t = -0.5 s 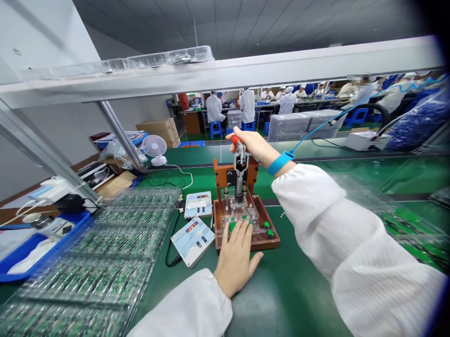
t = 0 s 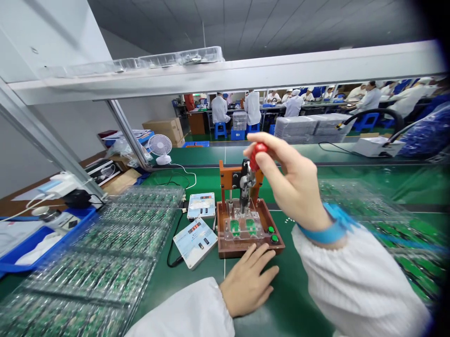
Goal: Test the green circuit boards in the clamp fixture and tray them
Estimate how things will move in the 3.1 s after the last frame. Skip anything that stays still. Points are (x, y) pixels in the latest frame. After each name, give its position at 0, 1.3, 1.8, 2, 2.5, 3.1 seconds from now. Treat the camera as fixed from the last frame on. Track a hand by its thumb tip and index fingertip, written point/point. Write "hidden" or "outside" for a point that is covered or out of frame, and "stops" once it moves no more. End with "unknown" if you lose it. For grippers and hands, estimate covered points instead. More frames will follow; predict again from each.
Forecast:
red-handled clamp lever: (258, 153) (251, 192) stops
left hand: (274, 288)/(278, 269) (273, 288)/(272, 275) (273, 289)/(274, 277) (276, 291)/(277, 291) (205, 243)/(206, 211) (207, 246)/(205, 210)
right hand: (256, 153)/(246, 137) (247, 218)/(246, 203) (244, 219)/(249, 198) stops

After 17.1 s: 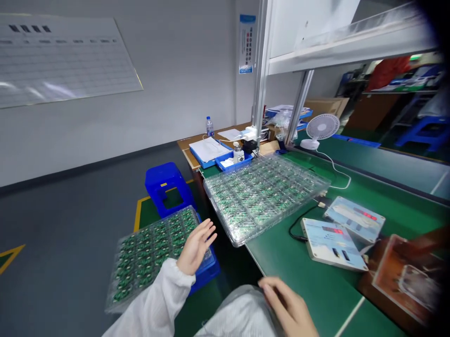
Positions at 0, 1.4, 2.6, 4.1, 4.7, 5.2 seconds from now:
clear plastic tray: (262, 192) (262, 192) (262, 192) (278, 185) (294, 196) (316, 190)
left hand: (209, 227)/(211, 219) (218, 223)/(221, 218) (207, 200)/(207, 195) (242, 207)/(238, 198) (247, 200)/(243, 188) (307, 197)/(291, 186)
right hand: (256, 276)/(251, 277) (249, 261)/(244, 238) (249, 264)/(243, 239) (281, 230)/(275, 218) (344, 235)/(341, 218) (371, 239)/(361, 221)

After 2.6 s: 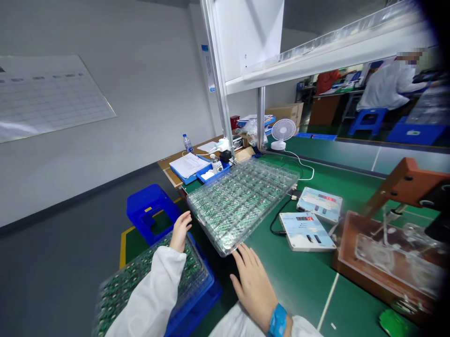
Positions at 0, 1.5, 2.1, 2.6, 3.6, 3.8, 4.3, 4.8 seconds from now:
clear plastic tray: (240, 197) (251, 189) (262, 196) (275, 188) (269, 191) stops
left hand: (191, 217)/(190, 212) (220, 217)/(217, 209) (209, 209)/(210, 199) (240, 198)/(238, 190) (225, 202)/(218, 196) (214, 201)/(216, 195) (215, 193)/(209, 192) (209, 191)/(208, 193)
right hand: (238, 272)/(230, 248) (253, 230)/(251, 220) (301, 222)/(299, 207) (319, 220)/(312, 207) (310, 222)/(309, 204) (311, 219)/(312, 203) (308, 220)/(308, 204) (310, 219)/(314, 202)

